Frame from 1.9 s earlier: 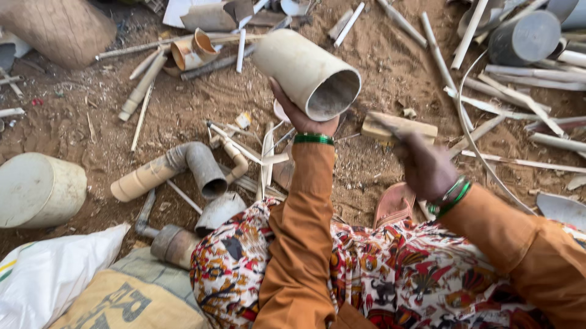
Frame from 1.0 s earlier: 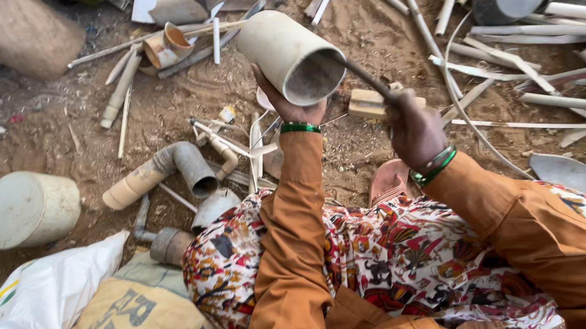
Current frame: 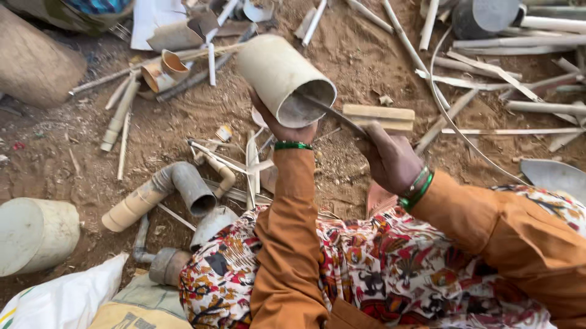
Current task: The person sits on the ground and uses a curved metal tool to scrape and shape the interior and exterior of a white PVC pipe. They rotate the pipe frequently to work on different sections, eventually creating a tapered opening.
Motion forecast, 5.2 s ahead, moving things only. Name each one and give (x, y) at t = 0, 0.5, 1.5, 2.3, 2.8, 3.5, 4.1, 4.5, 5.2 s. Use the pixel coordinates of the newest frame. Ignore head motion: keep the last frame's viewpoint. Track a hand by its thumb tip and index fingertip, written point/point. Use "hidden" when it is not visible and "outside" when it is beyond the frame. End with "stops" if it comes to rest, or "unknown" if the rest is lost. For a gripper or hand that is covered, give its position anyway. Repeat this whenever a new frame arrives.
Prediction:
white PVC pipe section: (286, 80) (278, 88) (274, 83) (274, 82) (272, 84) (267, 88) (271, 84) (270, 88) (268, 81)
curved metal sickle with blue handle: (361, 133) (357, 126) (367, 124) (368, 128) (373, 118) (384, 119) (371, 125) (371, 125) (374, 135)
left hand: (252, 98)/(273, 70) (241, 99)/(267, 69) (241, 95)/(260, 69) (243, 95)/(261, 71) (244, 100)/(262, 79) (236, 106)/(255, 80) (242, 99)/(261, 78) (238, 104)/(260, 77) (238, 95)/(253, 75)
right hand: (361, 142)/(362, 136) (362, 142)/(361, 133) (371, 132)/(368, 130) (367, 139)/(368, 138) (378, 124)/(372, 124) (386, 125)/(382, 130) (375, 133)/(373, 131) (371, 131)/(366, 132) (378, 143)/(375, 144)

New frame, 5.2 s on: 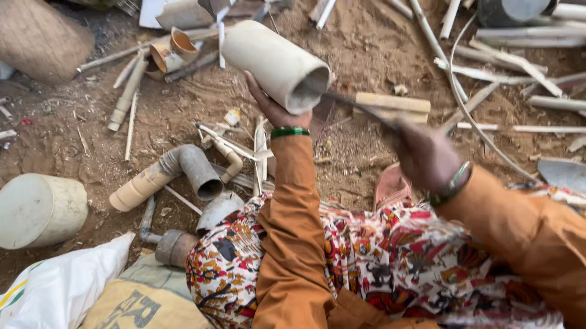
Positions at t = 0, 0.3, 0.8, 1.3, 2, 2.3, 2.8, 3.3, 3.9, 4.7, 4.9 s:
white PVC pipe section: (276, 67) (274, 74) (281, 44) (281, 49) (277, 61) (271, 66) (266, 72) (263, 70) (263, 70) (258, 70) (258, 71)
curved metal sickle with blue handle: (386, 124) (390, 121) (408, 114) (413, 103) (408, 124) (409, 120) (412, 121) (413, 120) (402, 123) (409, 119) (406, 120)
left hand: (245, 82)/(260, 60) (242, 87)/(263, 59) (247, 64)/(273, 34) (257, 67)/(272, 40) (249, 79)/(262, 51) (245, 85)/(262, 55) (241, 94)/(253, 62) (238, 93)/(250, 62) (235, 88)/(248, 58) (231, 92)/(244, 61) (231, 92)/(244, 61)
right hand: (390, 132)/(387, 133) (389, 135)/(384, 130) (412, 119)/(407, 107) (406, 119)/(406, 108) (405, 129)/(400, 137) (405, 132)/(400, 134) (406, 133)/(403, 136) (409, 131)/(403, 131) (402, 138)/(400, 135) (407, 132)/(398, 132) (409, 135)/(402, 136)

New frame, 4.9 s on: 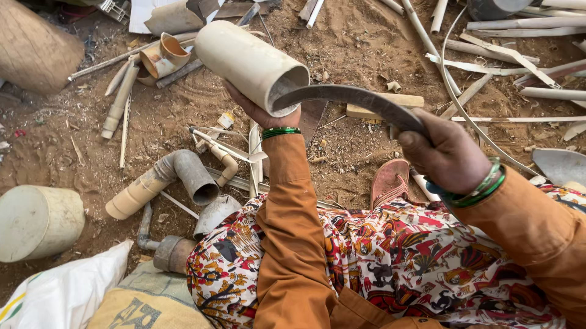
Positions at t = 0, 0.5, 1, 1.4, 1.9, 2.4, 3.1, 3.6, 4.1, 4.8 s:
white PVC pipe section: (252, 68) (250, 70) (252, 68) (269, 64) (270, 71) (277, 68) hidden hidden hidden hidden
curved metal sickle with blue handle: (403, 117) (407, 118) (417, 114) (391, 125) (386, 138) (384, 128) (365, 127) (351, 133) (379, 187) (374, 134)
left hand: (224, 90)/(237, 57) (224, 88)/(237, 58) (226, 87)/(238, 58) (239, 83)/(255, 56) (238, 84)/(260, 54) (248, 82)/(264, 56) unknown
right hand: (406, 132)/(399, 134) (410, 132)/(404, 132) (415, 129)/(411, 129) (394, 133)/(389, 132) (387, 145)/(388, 146) (385, 132)/(386, 131) (370, 133)/(370, 129) (355, 137)/(352, 129) (380, 185)/(370, 170) (364, 164)/(361, 129)

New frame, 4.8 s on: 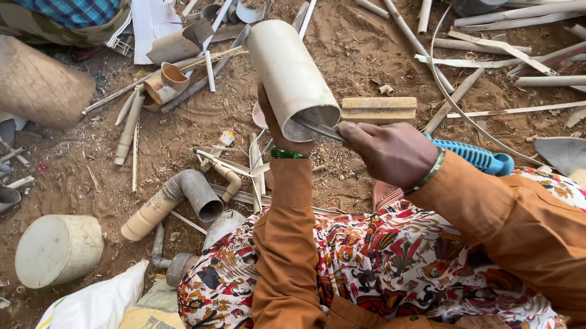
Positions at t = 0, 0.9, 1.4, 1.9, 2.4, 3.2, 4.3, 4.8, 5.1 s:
white PVC pipe section: hidden hidden hidden hidden hidden (289, 84) (265, 94) (246, 97) (248, 94)
curved metal sickle with blue handle: (357, 142) (357, 141) (359, 137) (361, 151) (359, 158) (361, 139) (352, 175) (362, 211) (358, 208)
right hand: (352, 171)/(344, 138) (353, 153)/(346, 134) (363, 146)/(360, 140) (361, 158)/(355, 146) (358, 161)/(357, 157) (359, 142)/(360, 139) (353, 178)/(349, 172) (356, 206)/(353, 194) (356, 210)/(354, 196)

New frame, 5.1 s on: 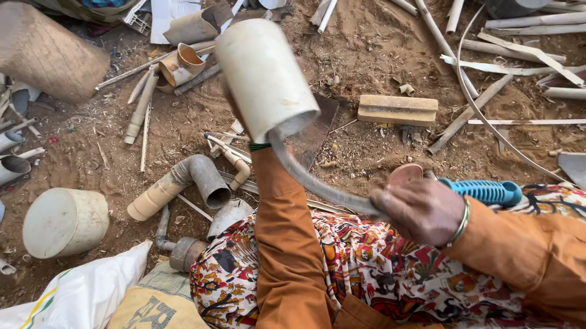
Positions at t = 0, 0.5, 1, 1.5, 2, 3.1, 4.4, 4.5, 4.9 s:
white PVC pipe section: (267, 80) (281, 79) (265, 81) (251, 92) (303, 99) (260, 96) (299, 85) (265, 91) (268, 89)
curved metal sickle with blue handle: (377, 207) (369, 188) (369, 199) (331, 178) (372, 154) (362, 152) (381, 132) (384, 140) (379, 152)
left hand: (243, 70)/(261, 50) (253, 73)/(275, 55) (250, 78)/(272, 59) (288, 70)/(309, 54) (284, 87)/(303, 65) (223, 103)/(240, 76) (260, 93)/(283, 64) (228, 98)/(259, 57) (242, 94)/(259, 62)
right hand: (374, 209)/(374, 194) (371, 194)/(371, 182) (382, 208)/(368, 188) (346, 177)/(345, 177) (370, 166)/(377, 164) (365, 154)/(373, 158) (387, 135)/(390, 143) (388, 145)/(390, 149) (375, 161)/(385, 163)

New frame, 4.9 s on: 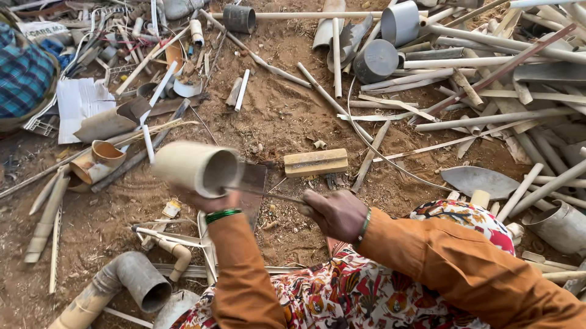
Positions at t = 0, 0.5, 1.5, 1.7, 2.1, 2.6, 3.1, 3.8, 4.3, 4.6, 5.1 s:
white PVC pipe section: (197, 169) (183, 166) (216, 184) (210, 196) (227, 202) (248, 206) (242, 205) (250, 203) (245, 206) (246, 206) (241, 202)
curved metal sickle with blue handle: (304, 202) (303, 194) (337, 176) (322, 201) (322, 245) (321, 235) (321, 250) (319, 242) (321, 260) (318, 253) (327, 263)
left hand: (172, 178)/(185, 148) (154, 183)/(167, 151) (196, 181)/(208, 173) (186, 197)/(201, 185) (202, 210)/(236, 192) (225, 213)/(244, 200) (222, 209)/(244, 196) (230, 207)/(252, 198) (222, 209)/(245, 197) (226, 209)/(247, 199) (218, 205)/(247, 195)
right hand: (302, 210)/(312, 210) (303, 201)/(312, 203) (338, 188)/(336, 179) (321, 207)/(327, 207) (328, 246)/(322, 241) (326, 234)/(324, 231) (338, 253)/(323, 238) (332, 244)/(322, 234) (332, 261)/(325, 250) (329, 254)/(321, 244) (337, 265)/(328, 252)

